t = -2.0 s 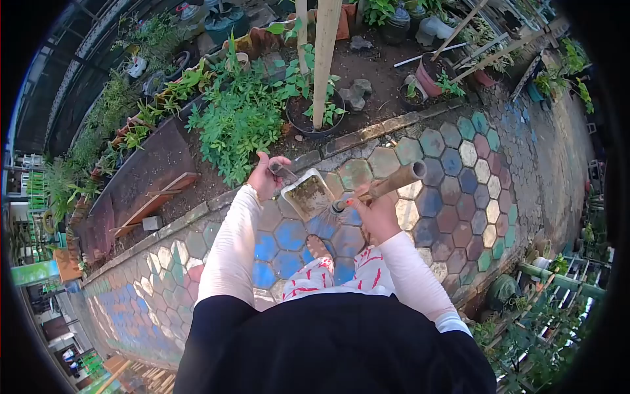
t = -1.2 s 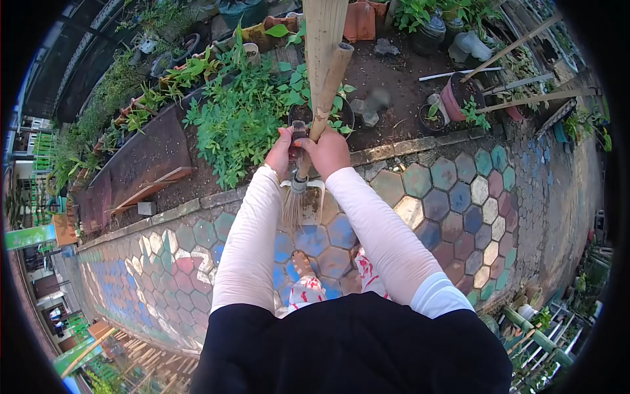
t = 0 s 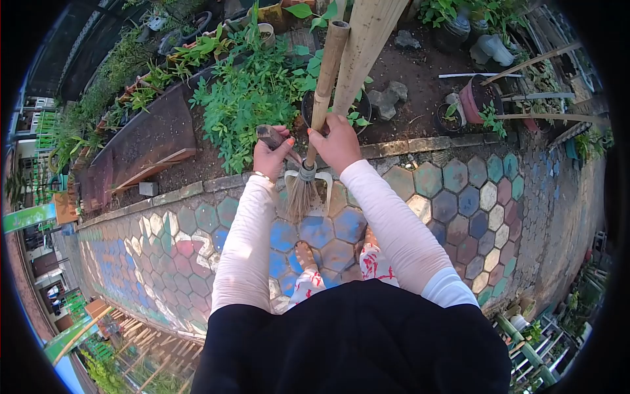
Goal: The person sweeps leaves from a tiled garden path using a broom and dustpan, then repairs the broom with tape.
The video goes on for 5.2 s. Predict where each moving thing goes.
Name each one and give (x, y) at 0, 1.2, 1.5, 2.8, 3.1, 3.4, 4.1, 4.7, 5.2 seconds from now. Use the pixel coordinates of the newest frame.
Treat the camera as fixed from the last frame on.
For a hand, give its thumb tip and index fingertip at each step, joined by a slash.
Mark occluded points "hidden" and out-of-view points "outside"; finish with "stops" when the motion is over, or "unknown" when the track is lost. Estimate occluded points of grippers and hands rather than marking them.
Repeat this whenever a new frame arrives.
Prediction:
left hand: (291, 140)/(284, 128) (296, 246)/(290, 237) (316, 348)/(320, 347) (346, 194)/(345, 190) (347, 196)/(346, 191) (345, 196)/(345, 191) (349, 199)/(349, 194) (346, 201)/(346, 197) (346, 205)/(345, 201)
right hand: (314, 132)/(324, 125) (372, 241)/(373, 238) (398, 309)/(398, 308) (354, 161)/(356, 162) (358, 164)/(360, 165) (353, 162)/(358, 161) (356, 159)/(359, 159) (351, 164)/(354, 165) (354, 165)/(354, 165)

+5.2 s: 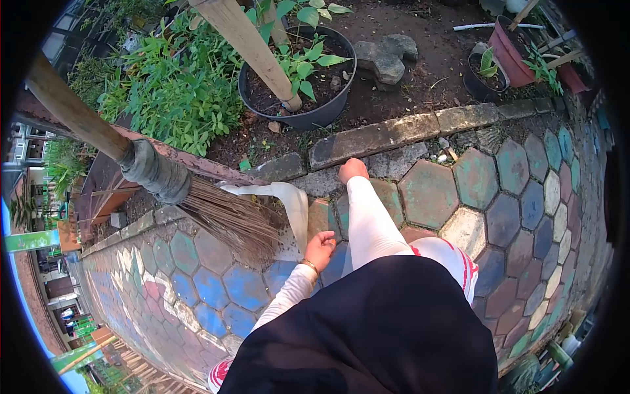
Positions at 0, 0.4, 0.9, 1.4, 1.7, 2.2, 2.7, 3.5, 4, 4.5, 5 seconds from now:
stick broom with bamboo handle: (156, 171) (156, 171) (156, 171) (156, 171) (156, 171) (156, 171) (156, 171) (159, 179) (135, 217) (131, 224) (141, 202)
left hand: (335, 241)/(333, 233) (343, 247)/(342, 239) (334, 252)/(333, 246) (327, 265)/(324, 257) (325, 268)/(323, 260) (327, 273)/(326, 265) (326, 277)/(325, 270) (223, 270)/(218, 260) (196, 281)/(190, 270) (194, 282)/(188, 272) (199, 274)/(197, 269)
right hand: (346, 166)/(348, 167) (349, 178)/(357, 178) (321, 213)/(331, 202) (305, 174)/(307, 169) (305, 174)/(305, 168) (327, 127)/(337, 128) (330, 127)/(333, 129) (290, 229)/(299, 233) (237, 297)/(240, 293) (213, 290)/(214, 280) (222, 269)/(219, 264)

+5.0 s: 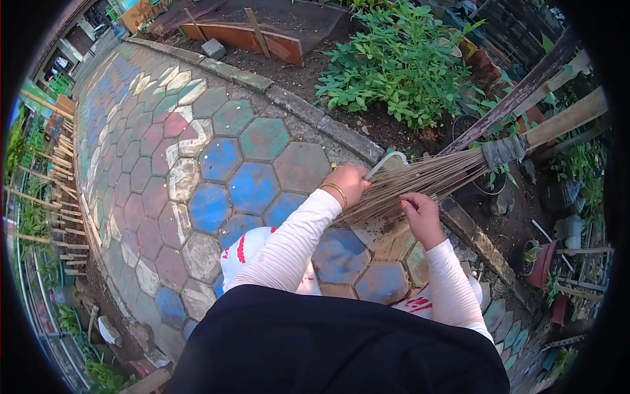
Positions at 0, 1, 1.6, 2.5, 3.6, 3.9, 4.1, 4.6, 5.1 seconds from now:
left hand: (367, 184)/(363, 178) (362, 186)/(353, 177) (368, 160)/(362, 155) (265, 169)/(252, 155) (266, 170)/(259, 155) stops
right hand: (403, 204)/(402, 199) (388, 213)/(386, 210) (356, 148)/(353, 145) (282, 154)/(284, 153) (295, 139)/(298, 133) (296, 138)/(299, 138) (295, 138)/(299, 138) (283, 132)/(286, 131) (258, 116)/(258, 114)

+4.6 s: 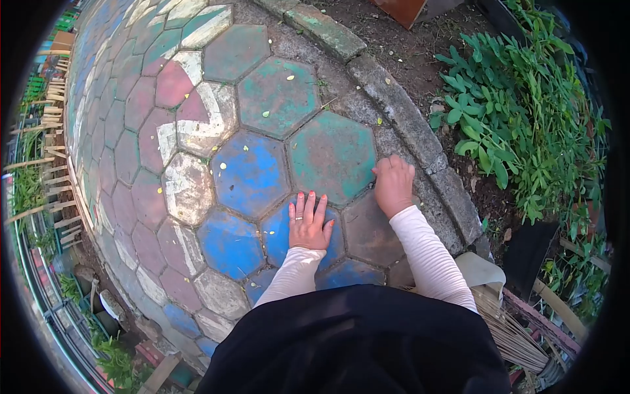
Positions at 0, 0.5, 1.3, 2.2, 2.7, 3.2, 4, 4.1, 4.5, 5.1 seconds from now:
left hand: (330, 223)/(324, 198) (329, 223)/(324, 197) (329, 223)/(325, 198) (331, 225)/(325, 206) (406, 287)/(395, 257) (374, 279)/(370, 258) (356, 267)/(351, 249) (355, 265)/(351, 247) (342, 257)/(338, 242) (347, 265)/(341, 246)
right hand: (375, 169)/(379, 167) (329, 108)/(330, 104) (323, 85)/(324, 83) (389, 282)/(391, 275) (407, 312)/(396, 301) (433, 248)/(438, 242) (440, 217)/(445, 214) (435, 223)/(444, 223) (433, 237)/(433, 234) (381, 289)/(386, 279)

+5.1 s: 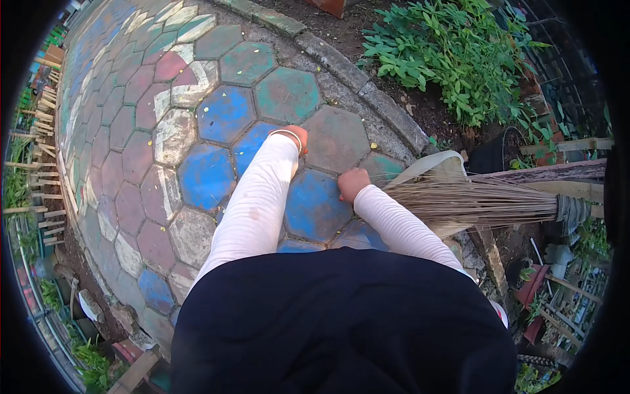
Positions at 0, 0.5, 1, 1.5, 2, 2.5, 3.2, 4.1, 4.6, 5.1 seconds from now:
stick broom with bamboo handle: (572, 209) (572, 209) (572, 209) (569, 209) (569, 276) hidden outside hidden hidden outside
white dustpan with long wooden handle: (433, 192) (433, 192) (433, 192) (454, 210) (470, 216) (453, 240) (317, 285) (306, 294) (284, 288) (164, 154)
left hand: (303, 152)/(297, 141) (305, 135)/(323, 121) (521, 156)/(533, 124) unknown
right hand: (344, 192)/(347, 183) (340, 172)/(336, 165) (546, 229)/(551, 222) (590, 207)/(595, 201) unknown

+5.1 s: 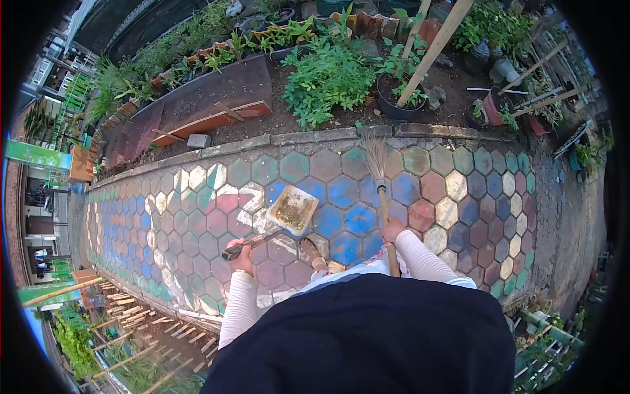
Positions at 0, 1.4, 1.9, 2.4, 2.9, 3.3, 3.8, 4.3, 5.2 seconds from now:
stick broom with bamboo handle: (380, 185) (286, 221) (265, 197) (253, 188) (227, 200) (215, 226) (230, 249) (309, 247) (245, 293)
white dustpan with long wooden handle: (292, 210) (246, 220) (217, 209) (185, 205) (182, 205) (184, 208) (197, 222) (206, 243) (206, 265)
left hand: (247, 246)/(238, 241) (209, 242)/(203, 239) (176, 235)/(170, 231) (159, 214)/(156, 211) (158, 210)/(156, 206) (158, 215)/(156, 211) (170, 224)/(167, 219) (172, 246)/(169, 240) (173, 257)/(171, 251)
right hand: (382, 232)/(386, 230) (324, 272)/(323, 251) (288, 240)/(293, 226) (253, 234)/(264, 220) (226, 255)/(240, 236) (218, 285)/(231, 267) (238, 296)/(246, 282) (296, 289)/(307, 277) (243, 331)/(251, 323)

